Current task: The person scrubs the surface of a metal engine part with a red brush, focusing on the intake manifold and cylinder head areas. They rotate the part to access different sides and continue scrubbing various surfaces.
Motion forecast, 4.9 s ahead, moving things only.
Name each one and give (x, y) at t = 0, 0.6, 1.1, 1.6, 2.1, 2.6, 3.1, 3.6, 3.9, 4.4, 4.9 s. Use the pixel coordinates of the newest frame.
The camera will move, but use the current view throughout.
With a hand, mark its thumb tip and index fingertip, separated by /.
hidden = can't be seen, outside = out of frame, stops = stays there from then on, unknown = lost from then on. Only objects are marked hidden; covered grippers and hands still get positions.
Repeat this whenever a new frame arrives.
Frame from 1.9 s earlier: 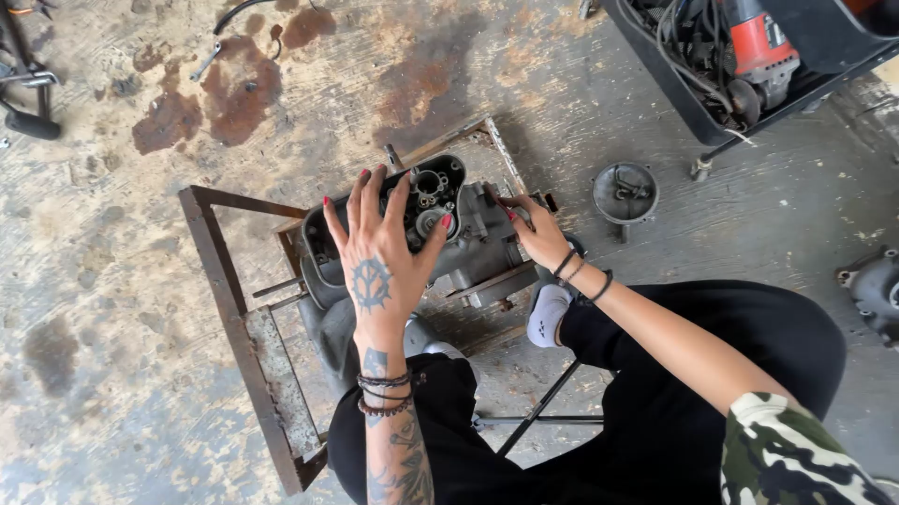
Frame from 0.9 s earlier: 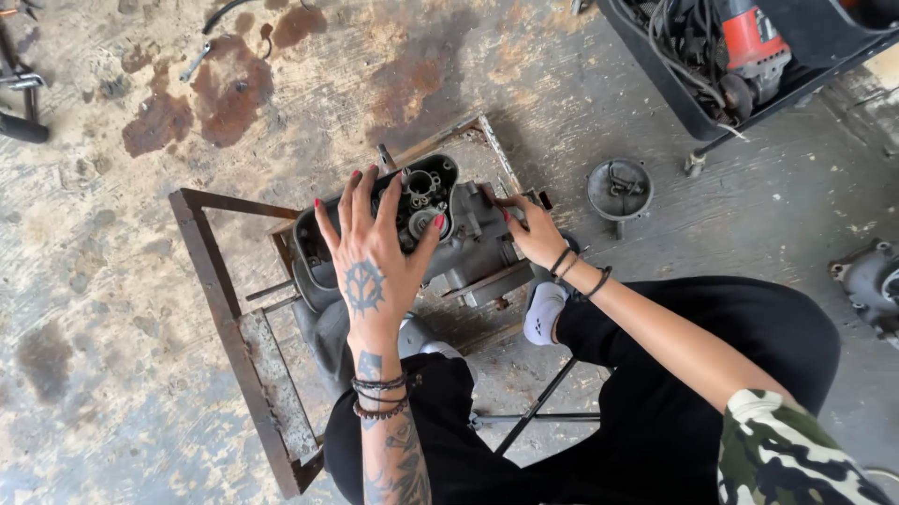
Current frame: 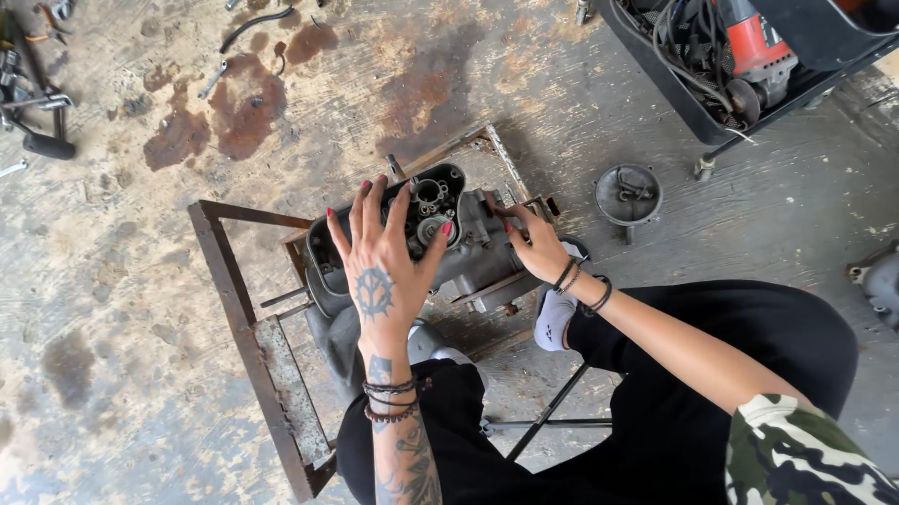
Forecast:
red brush: (507, 220) (505, 211) (506, 211) (518, 220) (518, 221) (505, 226) (490, 227) (496, 218) (493, 221) (500, 243) (506, 237)
right hand: (511, 227)/(499, 209) (514, 218)/(501, 201) (513, 216)/(498, 201) (520, 229)/(512, 214) (522, 224)/(523, 211) (512, 232)/(508, 214) (500, 236)/(486, 217) (500, 225)/(486, 209) (497, 226)/(489, 210) (506, 246)/(489, 232) (516, 233)/(506, 238)

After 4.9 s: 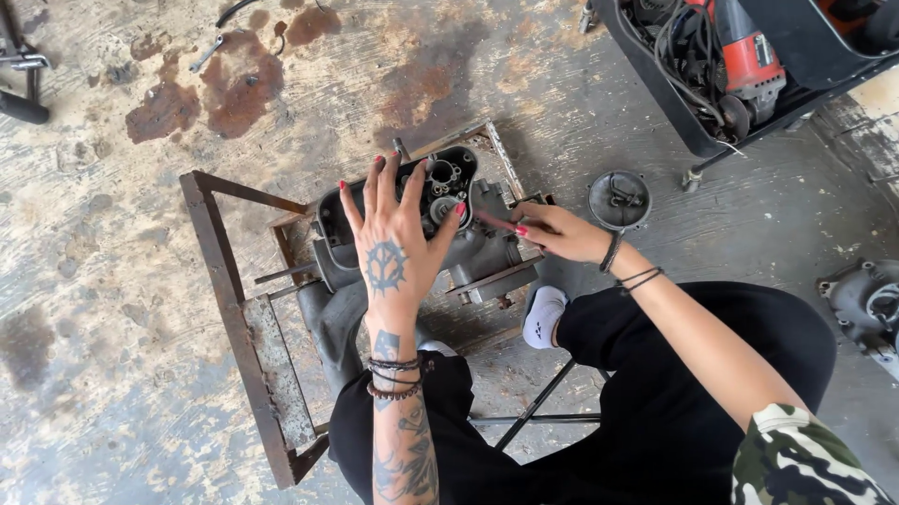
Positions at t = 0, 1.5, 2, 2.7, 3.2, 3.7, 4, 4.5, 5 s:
red brush: (511, 227) (505, 239) (501, 245) (502, 242) (501, 262) (504, 244) (504, 224) (519, 194) (532, 169)
right hand: (521, 224)/(511, 228) (508, 236)/(509, 256) (504, 250)/(504, 266) (505, 244)/(506, 263) (500, 260)/(500, 281) (503, 240)/(504, 260) (506, 226)/(505, 228) (533, 190)/(522, 182) (546, 176)/(531, 161)

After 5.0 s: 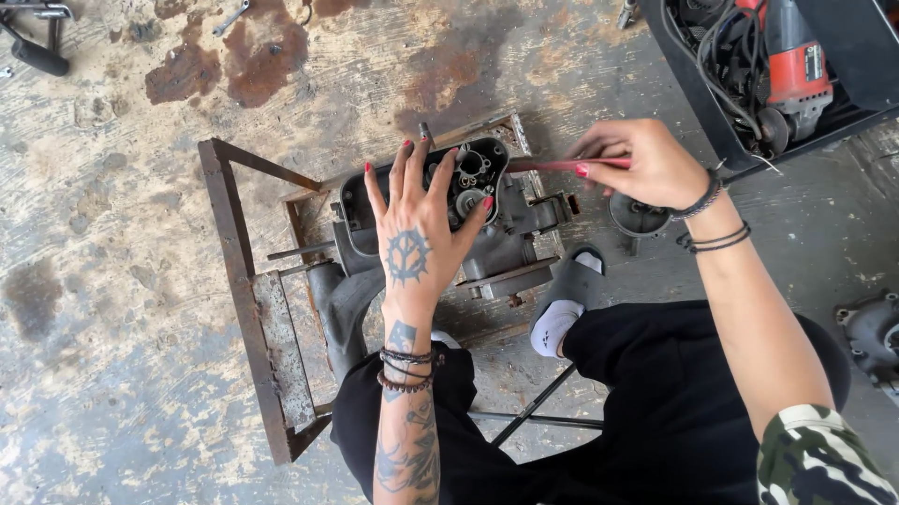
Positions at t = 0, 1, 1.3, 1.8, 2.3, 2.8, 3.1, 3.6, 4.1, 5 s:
red brush: (567, 164) (493, 268) (487, 260) (492, 259) (489, 254) (494, 252) (492, 260) (491, 248) (490, 260) (509, 265)
gray metal engine part: (455, 229) (436, 239) stops
left hand: (486, 203)/(453, 156) (451, 213)/(417, 160) (452, 229)/(409, 164) (454, 228)/(418, 173) (449, 225)/(423, 175) (453, 226)/(422, 175) (453, 223)/(425, 175) (447, 227)/(432, 180) (446, 227)/(428, 175) (436, 219)/(423, 173)
right hand: (582, 173)/(567, 156) (490, 276)/(490, 272) (487, 257)/(487, 251) (492, 269)/(493, 260) (493, 254)/(490, 242) (496, 256)/(496, 245) (492, 267)/(495, 261) (493, 239)/(496, 236) (490, 269)/(494, 263) (520, 273)/(517, 264)

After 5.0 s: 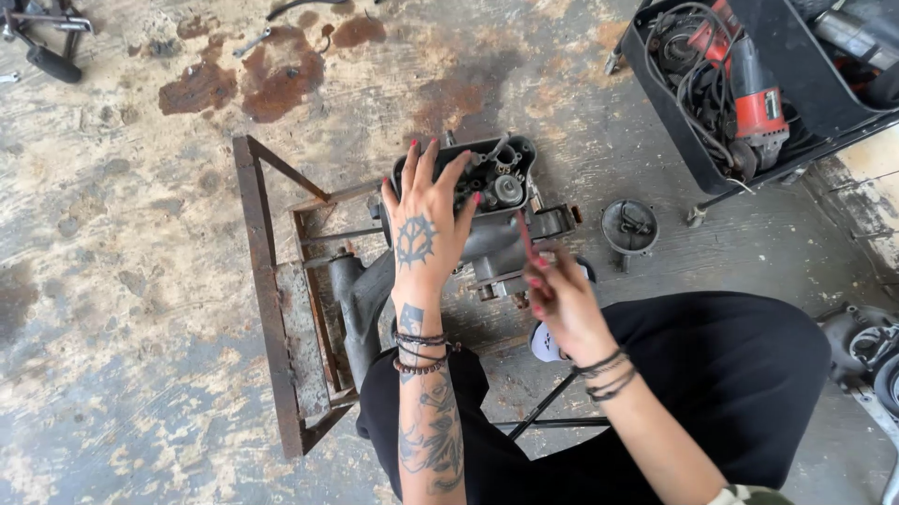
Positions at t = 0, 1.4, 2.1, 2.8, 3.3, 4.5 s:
red brush: (531, 252) (454, 255) (455, 266) (461, 260) (461, 253) (455, 251)
left hand: (474, 200)/(467, 157) (434, 239)/(431, 246) (443, 262)/(436, 251) (464, 271)/(451, 232) (467, 270)/(454, 229) (453, 271)/(448, 235)
right hand: (542, 260)/(537, 253) (472, 242)/(448, 238) (542, 176)/(531, 137) (521, 200)/(524, 154) (515, 210)/(517, 162) (520, 216)/(515, 161)

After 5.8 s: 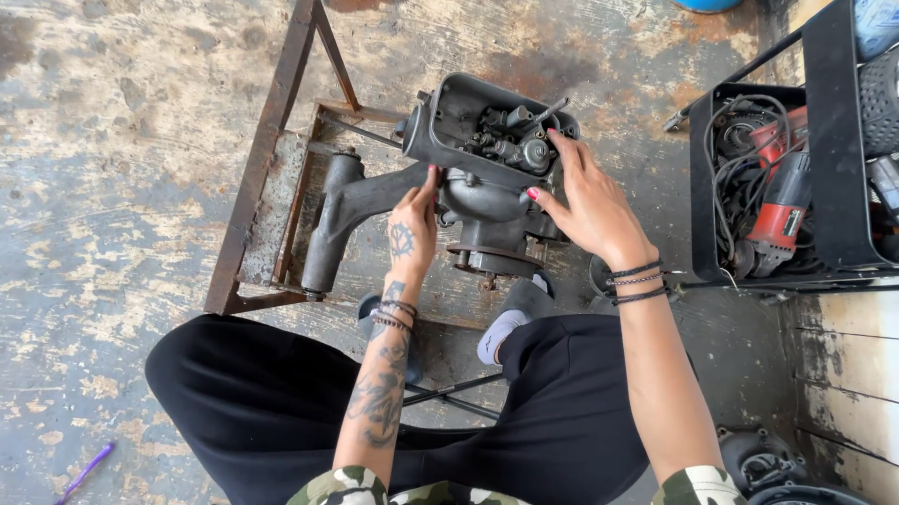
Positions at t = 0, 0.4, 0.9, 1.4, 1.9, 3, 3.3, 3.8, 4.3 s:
red brush: (431, 189) (419, 204) (466, 201) (482, 206) (493, 231) (459, 234) (462, 225) (447, 215) (456, 210)
left hand: (430, 198)/(439, 166) (413, 217)/(416, 186) (471, 200)/(463, 168) (481, 209)/(466, 172) (496, 235)/(474, 202) (450, 222)/(461, 207) (461, 208)/(469, 202) (444, 192)/(454, 190) (457, 183)/(465, 175)

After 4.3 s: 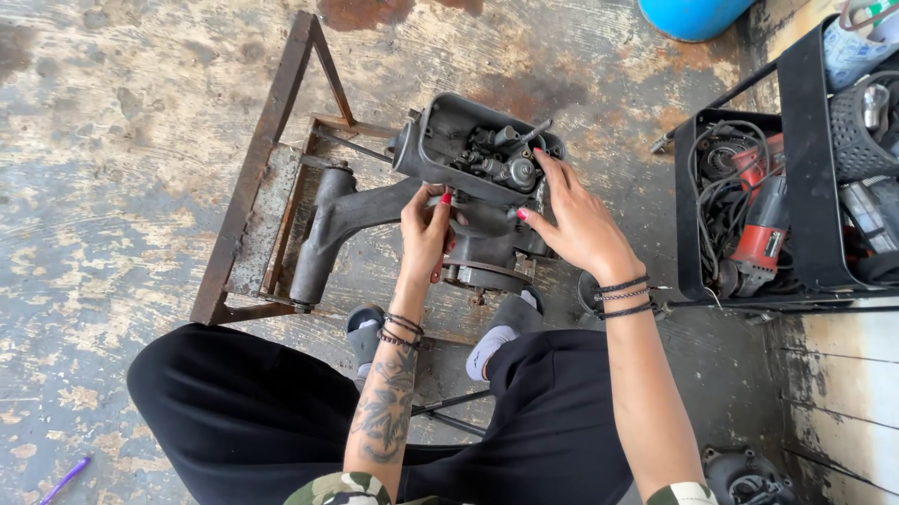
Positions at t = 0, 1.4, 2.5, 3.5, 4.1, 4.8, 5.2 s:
red brush: (444, 224) (461, 228) (431, 205) (432, 200) (422, 202) (455, 228) (454, 224)
left hand: (446, 198)/(454, 190) (461, 232)/(464, 221) (429, 209)/(423, 204) (426, 222)/(433, 198) (419, 230)/(424, 193) (454, 212)/(457, 184) (453, 211)/(457, 186)
right hand: (524, 210)/(535, 149) (523, 212)/(535, 150) (525, 212)/(538, 149) (523, 215)/(534, 153) (520, 209)/(535, 149) (494, 200)/(536, 136) (503, 199)/(535, 141)

